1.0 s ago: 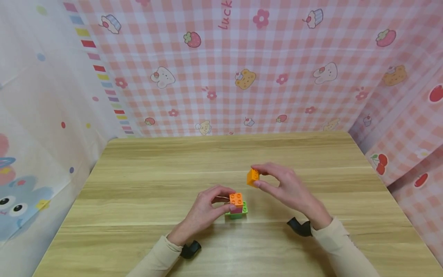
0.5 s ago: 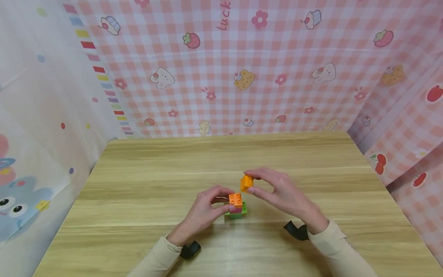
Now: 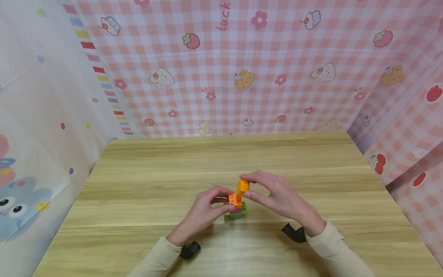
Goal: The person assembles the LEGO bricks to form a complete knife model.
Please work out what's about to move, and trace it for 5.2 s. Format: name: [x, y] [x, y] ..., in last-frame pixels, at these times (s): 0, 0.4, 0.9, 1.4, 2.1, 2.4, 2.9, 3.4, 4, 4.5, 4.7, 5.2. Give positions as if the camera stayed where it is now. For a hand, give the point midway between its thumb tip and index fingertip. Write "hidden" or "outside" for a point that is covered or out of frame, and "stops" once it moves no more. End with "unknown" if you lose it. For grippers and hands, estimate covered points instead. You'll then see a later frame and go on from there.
orange curved LEGO brick: [243, 188] [238, 193] [236, 197] [235, 197] [234, 198] [235, 197] [235, 197] [236, 199] [236, 197] [237, 196] [238, 191] [240, 176]
right hand: [240, 185] [236, 190] [233, 194] [232, 194] [230, 194] [230, 194] [230, 195] [231, 195] [234, 194] [237, 196] [239, 191] [241, 177]

